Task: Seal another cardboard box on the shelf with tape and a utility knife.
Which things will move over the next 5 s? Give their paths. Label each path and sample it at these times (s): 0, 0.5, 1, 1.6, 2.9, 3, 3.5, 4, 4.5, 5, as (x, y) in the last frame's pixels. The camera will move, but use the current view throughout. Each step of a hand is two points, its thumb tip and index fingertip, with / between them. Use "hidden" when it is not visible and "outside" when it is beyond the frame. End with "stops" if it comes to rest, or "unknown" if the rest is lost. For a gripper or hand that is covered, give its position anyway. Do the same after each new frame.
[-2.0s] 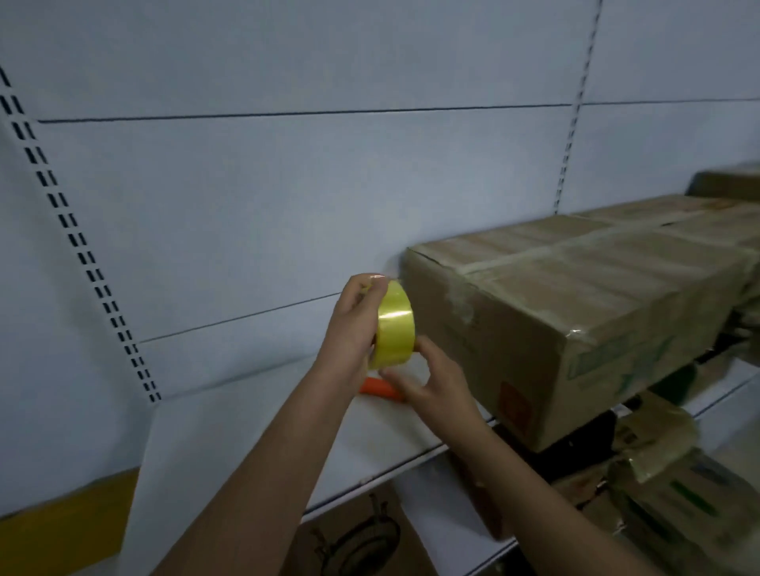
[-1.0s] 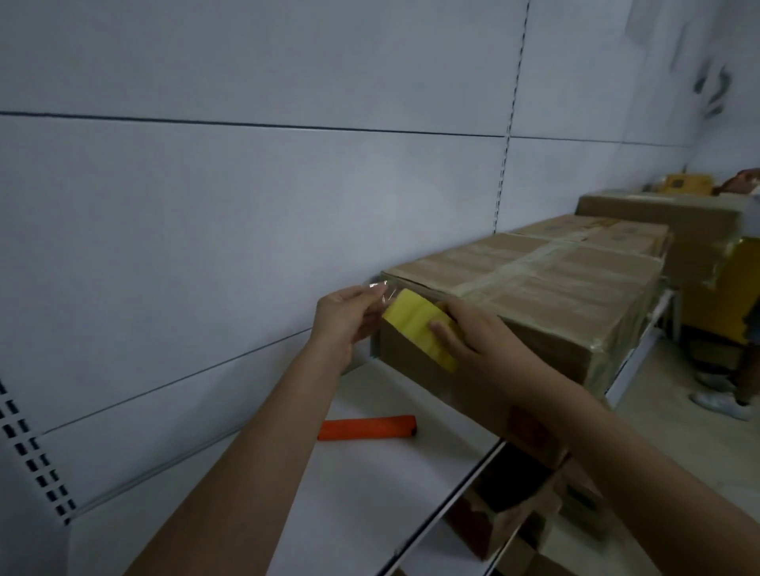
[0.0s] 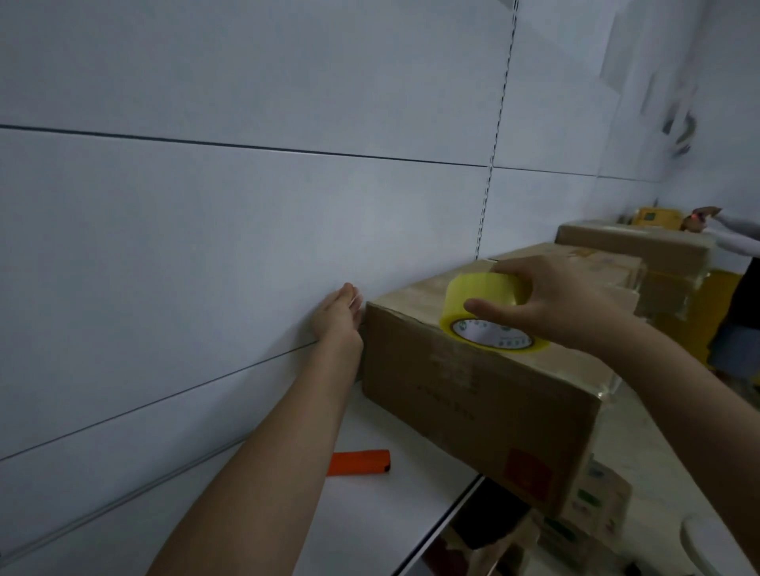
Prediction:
yellow tape roll: (493, 312) (482, 309) (483, 309) (487, 311) (556, 357) (558, 357) (547, 359) (519, 435) (634, 383) (712, 437)
left hand: (352, 289)/(356, 293) (364, 298)/(368, 312) (351, 298)/(352, 308) (381, 298)/(380, 306) (388, 289)/(373, 289) (400, 282)/(382, 286) (428, 309)/(399, 308) (438, 317)/(402, 304) stops
right hand: (465, 305)/(487, 293) (447, 305)/(484, 302) (453, 292)/(486, 305) (488, 286)/(513, 322) (512, 283)/(554, 321) (512, 284)/(562, 323) (510, 295)/(528, 322) (525, 469)/(524, 443) (656, 376)/(638, 400) (666, 407)/(741, 448)

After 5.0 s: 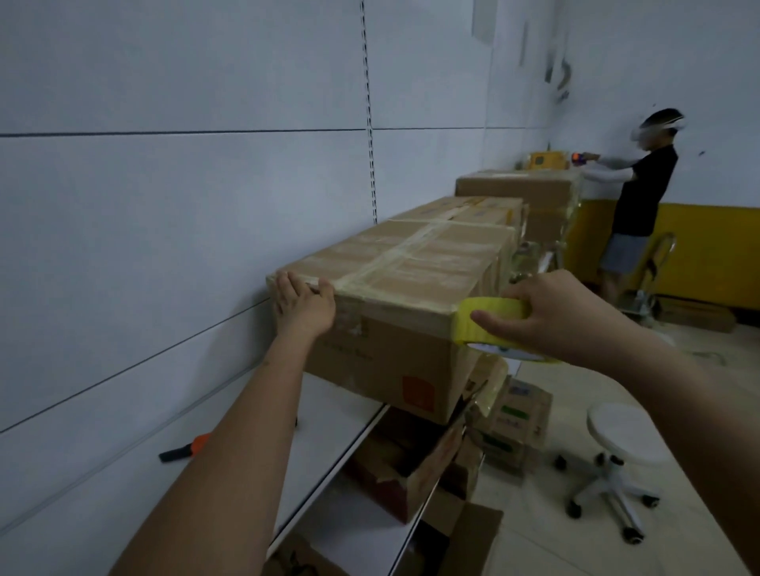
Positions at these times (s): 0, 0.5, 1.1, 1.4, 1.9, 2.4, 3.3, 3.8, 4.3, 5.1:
yellow tape roll: (496, 327) (499, 325) (490, 331) (449, 326) (447, 328) (452, 345) (460, 357) (472, 349) (471, 348) (480, 353)
orange utility knife: (198, 445) (198, 445) (198, 445) (198, 445) (198, 445) (198, 445) (198, 445) (159, 431) (104, 412) (284, 315)
left hand: (324, 278)/(288, 274) (423, 297)/(426, 270) (435, 288)/(437, 299) (411, 288)/(406, 292) (421, 304)/(411, 293) (435, 300)/(358, 337) (433, 322)/(447, 327) (439, 319)/(456, 325) (439, 318)/(449, 319) (444, 328)/(447, 325)
right hand: (469, 312)/(512, 329) (491, 317)/(515, 341) (483, 314)/(499, 344) (436, 310)/(460, 339) (434, 303)/(456, 332) (405, 299)/(377, 285) (314, 353)/(281, 367) unknown

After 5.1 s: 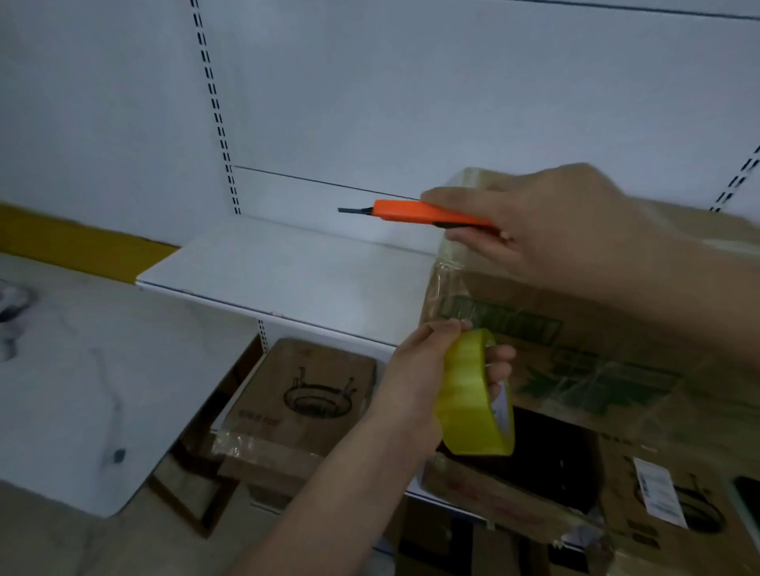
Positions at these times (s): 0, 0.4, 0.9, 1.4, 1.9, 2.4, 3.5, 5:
yellow tape roll: (475, 392) (475, 392) (457, 416) (380, 406) (260, 421) (282, 359) (381, 286) (350, 225)
orange utility knife: (422, 213) (410, 223) (395, 236) (382, 247) (310, 280) (351, 223) outside outside
large cardboard box with green leaf print: (600, 327) (600, 327) (600, 327) (600, 327) (600, 327) (600, 327) (694, 305) (551, 207)
left hand: (463, 321)/(476, 326) (465, 322)/(479, 326) (453, 353)/(464, 358) (382, 350)/(396, 354) (266, 368)/(273, 371) (295, 304)/(299, 309) (397, 230)/(386, 222) (386, 196)/(357, 176)

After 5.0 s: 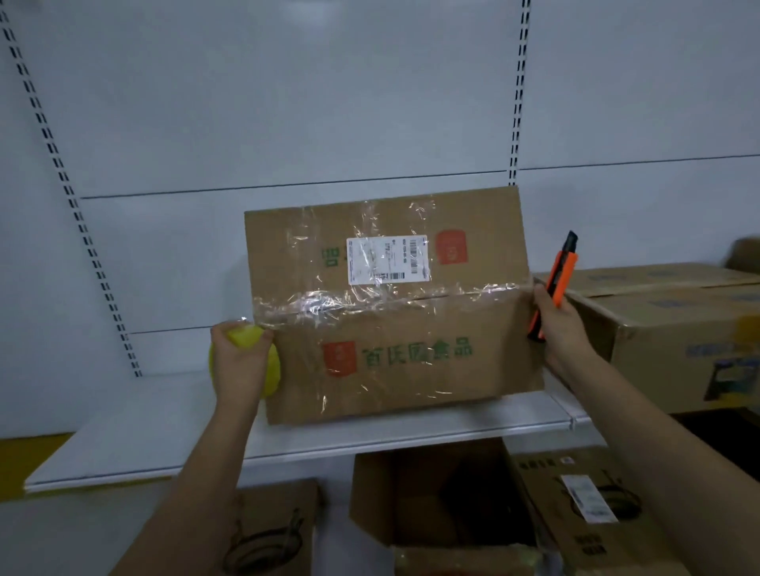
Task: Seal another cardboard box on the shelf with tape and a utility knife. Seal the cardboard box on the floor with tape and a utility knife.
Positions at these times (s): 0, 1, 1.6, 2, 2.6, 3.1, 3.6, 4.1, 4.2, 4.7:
yellow tape roll: (247, 360) (61, 428) (89, 348) (461, 433) outside outside outside outside outside outside
orange utility knife: (555, 285) (397, 318) (373, 299) (583, 380) outside outside (283, 526) (225, 523) (223, 519) (273, 545)
large cardboard box with green leaf print: (392, 304) (287, 384) (180, 418) stops
flat cardboard box with black burner drawing: (267, 534) (267, 534) (267, 534) (267, 534) (267, 534) (210, 572) outside outside outside outside
left hand: (270, 331)/(244, 322) (92, 388)/(56, 379) (156, 322)/(120, 293) (487, 418)/(475, 383) outside outside outside outside outside outside
right hand: (534, 283)/(525, 293) (380, 308)/(389, 329) (365, 296)/(364, 315) (568, 400)/(579, 423) outside outside (254, 541)/(253, 555) (211, 560)/(211, 569) (207, 543)/(211, 564) (224, 555)/(283, 532)

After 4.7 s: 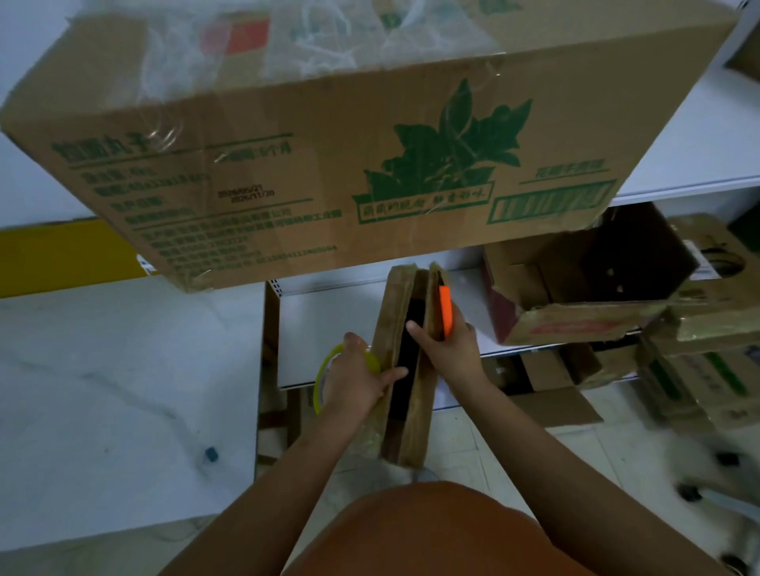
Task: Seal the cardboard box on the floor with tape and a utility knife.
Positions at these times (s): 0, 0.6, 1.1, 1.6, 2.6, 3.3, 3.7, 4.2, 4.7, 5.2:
yellow tape roll: (340, 379) (353, 399) (380, 399) (435, 372) (438, 380) (430, 352) (442, 351) (449, 351) (415, 385) (372, 427)
orange utility knife: (445, 311) (471, 333) (473, 345) (489, 369) (454, 299) (418, 281) (426, 284) (426, 295) (421, 268) (416, 258)
flat cardboard box with black burner drawing: (404, 366) (424, 384) (431, 391) (431, 403) (431, 403) (424, 406) (427, 405) (433, 402) (421, 370) (395, 346)
left hand: (407, 367)/(365, 349) (418, 401)/(386, 369) (407, 386)/(392, 370) (448, 326)/(448, 329) (451, 323)/(460, 355) (433, 317)/(439, 324) (446, 328)/(439, 319) (448, 332)/(457, 341) (429, 351)/(439, 384) (393, 373)/(387, 396)
right hand: (404, 322)/(440, 299) (426, 355)/(455, 341) (427, 365)/(464, 359) (464, 372)/(470, 377) (441, 331)/(446, 329) (416, 293)/(423, 295) (422, 309)/(428, 304) (436, 313)/(434, 312) (418, 276)/(436, 272) (419, 255)/(432, 261)

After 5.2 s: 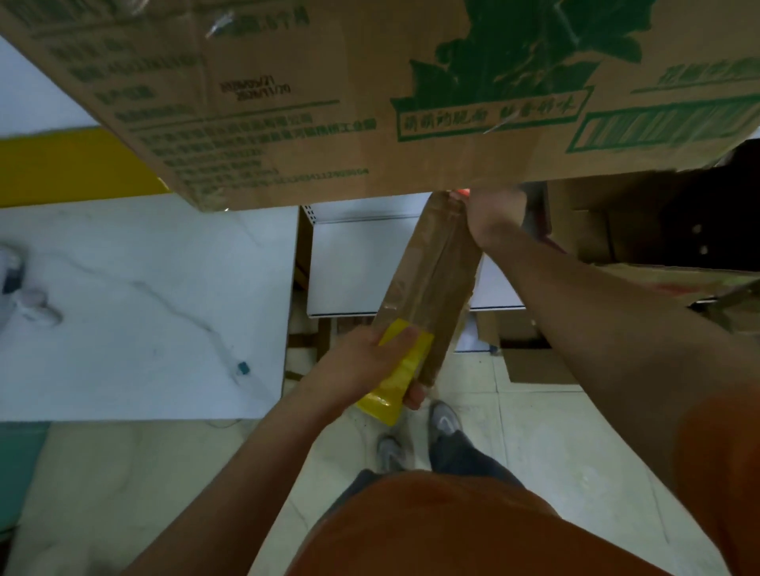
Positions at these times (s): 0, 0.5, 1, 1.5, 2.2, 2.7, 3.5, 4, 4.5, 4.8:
yellow tape roll: (393, 372) (358, 427) (351, 397) (450, 349) (450, 359) (412, 347) (424, 347) (405, 297) (395, 261) (429, 261)
orange utility knife: (463, 192) (462, 186) (437, 190) (456, 269) (457, 322) (528, 309) (481, 285) (546, 267) (558, 253) (556, 271)
flat cardboard box with black burner drawing: (427, 291) (420, 290) (404, 291) (472, 252) (478, 250) stops
left hand: (421, 321)/(412, 342) (393, 376)/(372, 420) (367, 361)/(364, 397) (460, 315)/(459, 334) (459, 323)/(462, 321) (433, 316)/(427, 320) (454, 333)/(462, 318) (435, 302)/(441, 256) (419, 268)/(427, 221) (448, 264)/(453, 214)
right hand: (468, 190)/(481, 198) (460, 190)/(481, 189) (441, 195)/(455, 192) (452, 279)/(457, 244) (494, 345)/(488, 335) (518, 327)/(539, 292) (440, 308)/(454, 294) (506, 281)/(516, 293) (524, 269)/(522, 274) (521, 272)/(534, 287)

